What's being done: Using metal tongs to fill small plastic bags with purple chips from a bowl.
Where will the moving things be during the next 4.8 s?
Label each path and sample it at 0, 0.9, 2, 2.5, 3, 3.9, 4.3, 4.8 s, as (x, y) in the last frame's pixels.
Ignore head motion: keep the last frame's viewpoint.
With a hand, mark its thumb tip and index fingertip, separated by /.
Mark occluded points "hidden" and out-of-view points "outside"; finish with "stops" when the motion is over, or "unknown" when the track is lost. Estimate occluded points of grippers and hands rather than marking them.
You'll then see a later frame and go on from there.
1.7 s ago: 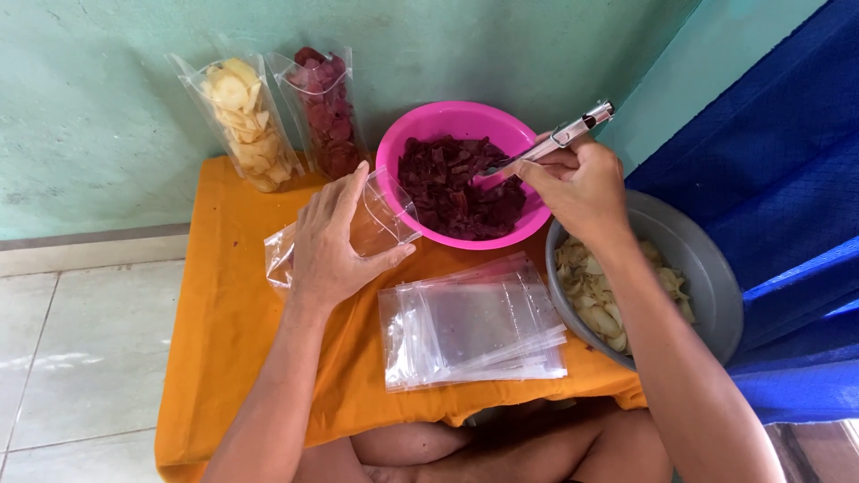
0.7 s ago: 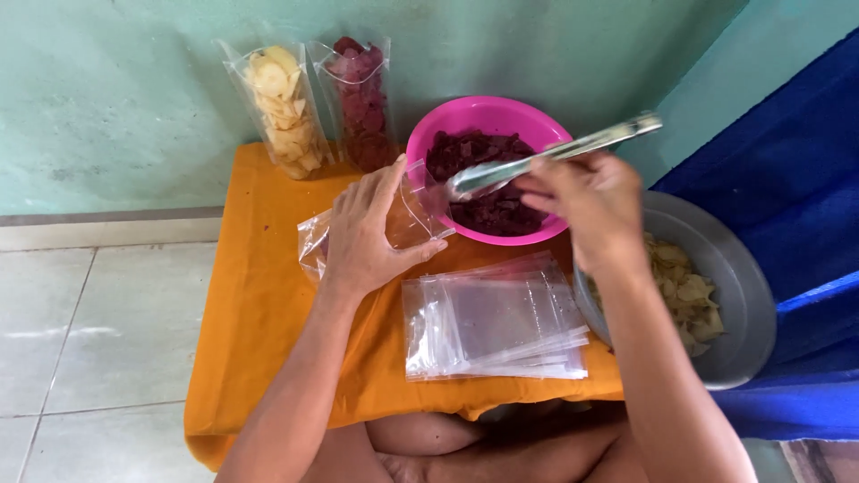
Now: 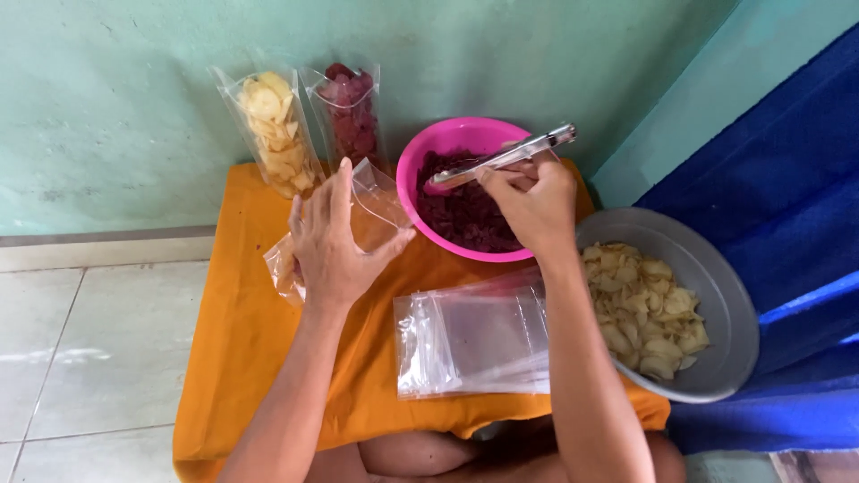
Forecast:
metal tongs: (502, 157) (524, 159) (508, 166) (508, 169) (523, 174) (513, 178) (539, 173) (558, 170)
clear plastic zip bag: (344, 231) (365, 222) (362, 213) (363, 218) (364, 209) (373, 216) (357, 199) (379, 202)
left hand: (417, 231)/(348, 160) (438, 234)/(383, 154) (407, 229)/(353, 155) (414, 239)/(358, 157) (411, 227)/(352, 155) (426, 239)/(373, 157) (400, 219)/(317, 145) (428, 232)/(361, 151)
right hand: (480, 175)/(502, 149) (512, 167)/(532, 147) (486, 176)/(507, 160) (494, 178)/(513, 157) (495, 183)/(516, 166) (487, 189)/(510, 165) (509, 190)/(530, 172) (533, 178)/(556, 162)

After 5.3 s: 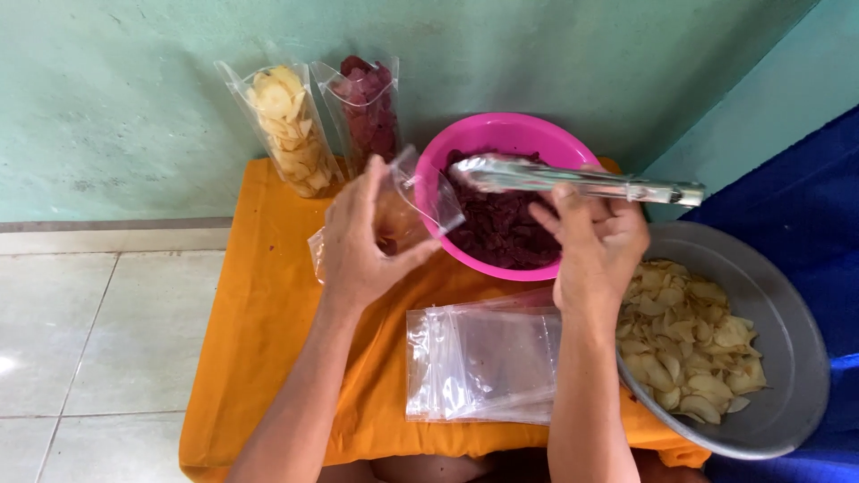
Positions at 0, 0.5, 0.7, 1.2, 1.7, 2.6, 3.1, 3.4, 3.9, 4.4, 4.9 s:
metal tongs: (574, 182) (531, 202) (525, 202) (599, 177) (603, 183) (578, 194) (585, 191) (642, 142) (560, 227) (511, 283) (532, 303)
clear plastic zip bag: (392, 217) (373, 202) (376, 201) (417, 198) (374, 196) (365, 189) (388, 196) (403, 198) (359, 201) (347, 224) (376, 240)
left hand: (448, 246)/(380, 157) (414, 231)/(312, 159) (414, 229)/(317, 157) (447, 243)/(362, 159) (423, 226)/(318, 163) (403, 226)/(324, 160) (423, 238)/(348, 158) (431, 245)/(361, 158) (353, 215)/(315, 158) (312, 214)/(313, 174) (425, 391)/(346, 236)
right hand: (564, 189)/(588, 172) (496, 222)/(518, 193) (486, 219)/(509, 198) (606, 183)/(625, 170) (578, 182)/(617, 168) (544, 204)/(566, 186) (561, 197)/(583, 185) (629, 148)/(655, 122) (522, 233)/(558, 209) (520, 314)/(497, 277) (444, 318)/(448, 317)

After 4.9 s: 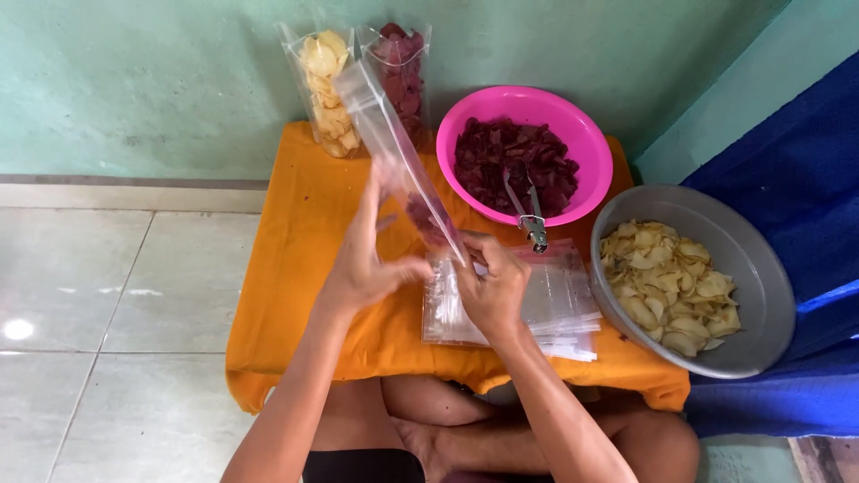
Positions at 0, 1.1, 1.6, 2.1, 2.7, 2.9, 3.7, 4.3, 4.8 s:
clear plastic zip bag: (400, 164) (442, 162) (453, 166) (477, 170) (423, 205) (410, 215) (407, 186) (389, 167) (388, 178)
left hand: (438, 282)/(376, 158) (425, 248)/(419, 254) (442, 265)/(444, 269) (445, 267)/(440, 270) (423, 255)/(426, 198) (422, 258)/(411, 188) (440, 239)/(366, 153) (368, 202)/(373, 194) (434, 223)/(338, 150)
right hand: (454, 242)/(457, 241) (456, 262)/(460, 257) (464, 262)/(462, 268) (475, 262)/(483, 212) (447, 236)/(431, 230) (443, 233)/(421, 236) (431, 232)/(460, 146) (425, 199)/(423, 197) (422, 221)/(420, 218)

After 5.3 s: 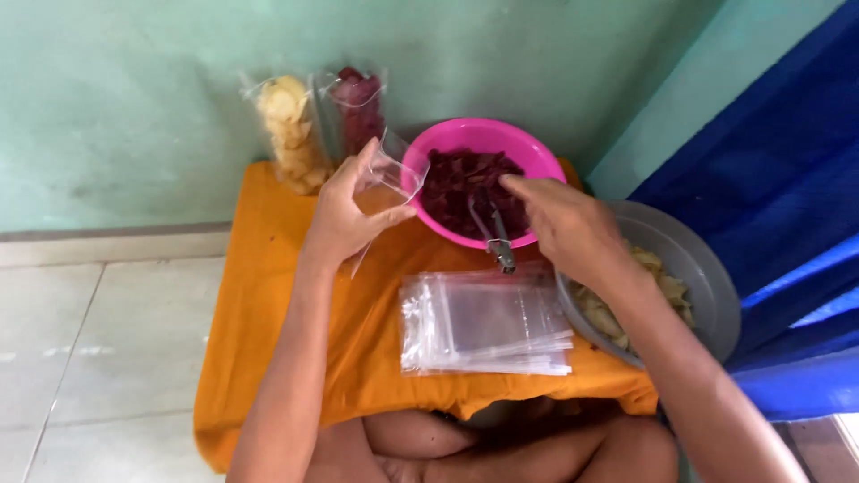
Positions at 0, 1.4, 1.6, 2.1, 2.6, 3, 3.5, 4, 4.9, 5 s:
metal tongs: (491, 231) (565, 149) (575, 144) (521, 155) (564, 124) (587, 131) (605, 140) (602, 101) (513, 154) (524, 150)
clear plastic zip bag: (383, 192) (402, 190) (403, 189) (401, 190) (402, 191) (404, 188) (406, 186) (406, 187) (395, 181) (395, 181)
left hand: (420, 218)/(381, 143) (436, 235)/(399, 149) (437, 235)/(400, 149) (434, 231)/(394, 147) (430, 232)/(396, 150) (431, 233)/(393, 149) (433, 233)/(396, 150) (434, 230)/(396, 153) (423, 213)/(380, 147) (424, 216)/(381, 147)
right hand: (535, 201)/(502, 185) (558, 156)/(571, 149) (564, 155)/(580, 144) (512, 174)/(525, 155) (584, 118)/(589, 110) (577, 142)/(595, 123) (602, 144)/(611, 130) (623, 96)/(622, 83) (506, 175)/(515, 162) (518, 169)/(526, 155)

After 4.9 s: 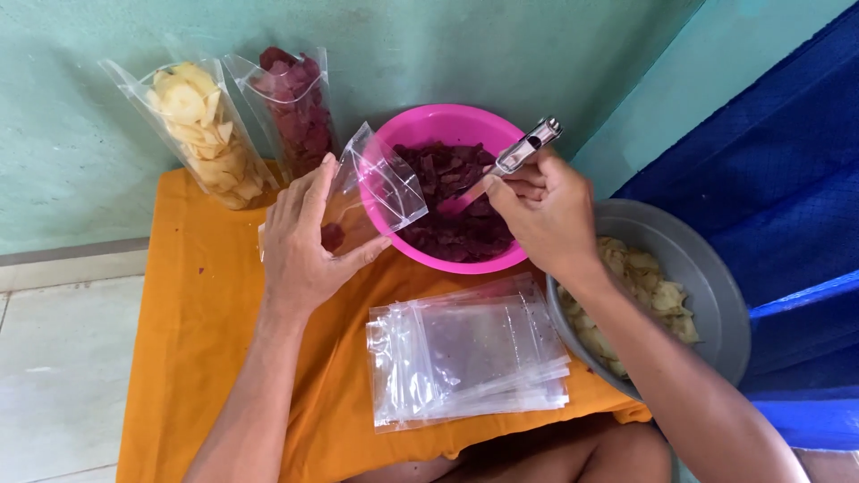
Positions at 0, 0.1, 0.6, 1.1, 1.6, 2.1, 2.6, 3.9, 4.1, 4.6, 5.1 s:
metal tongs: (502, 165) (517, 160) (556, 129) (523, 143) (508, 141) (554, 100) (572, 108) (528, 132) (590, 80) (577, 91) (526, 139)
clear plastic zip bag: (356, 201) (356, 202) (365, 207) (313, 208) (360, 181) (372, 188) (304, 183) (348, 174) stops
left hand: (394, 239)/(333, 160) (395, 242)/(333, 160) (403, 253)/(349, 166) (362, 229)/(262, 157) (390, 236)/(305, 149) (395, 241)/(318, 155) (360, 212)/(246, 149) (380, 230)/(293, 153) stops
right hand: (493, 188)/(503, 170) (506, 180)/(516, 162) (566, 126)/(570, 110) (519, 163)/(532, 128) (500, 155)/(516, 136) (574, 96)/(582, 81) (583, 110)/(597, 88) (531, 134)/(546, 118) (612, 80)/(620, 62) (580, 98)/(600, 73) (515, 149)/(536, 128)

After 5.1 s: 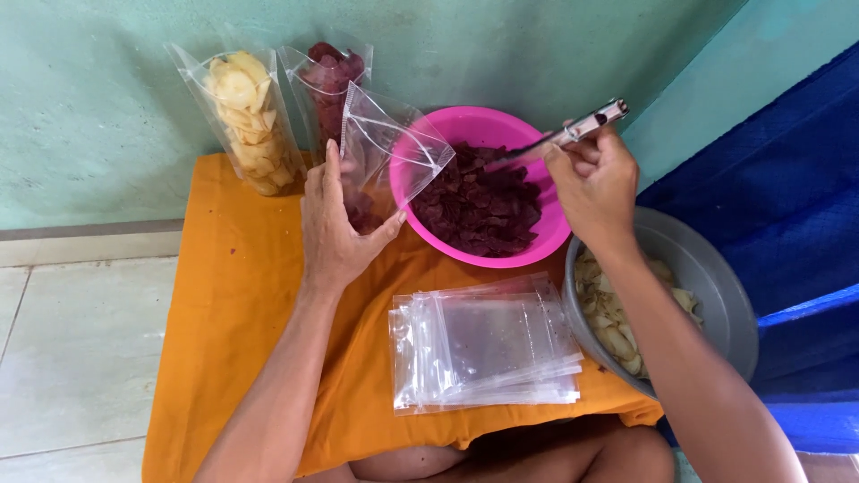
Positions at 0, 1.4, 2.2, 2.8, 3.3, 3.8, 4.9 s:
metal tongs: (558, 138) (603, 94) (600, 93) (591, 135) (583, 138) (582, 141) (601, 137)
clear plastic zip bag: (383, 161) (388, 158) (409, 171) stops
left hand: (407, 215)/(333, 138) (405, 212)/(331, 140) (420, 227)/(357, 143) stops
right hand: (547, 147)/(568, 128) (606, 98)/(626, 81) (615, 96)/(631, 77) (585, 136)/(606, 121) (578, 143)/(600, 125) (576, 149)/(595, 132) (590, 143)/(612, 129)

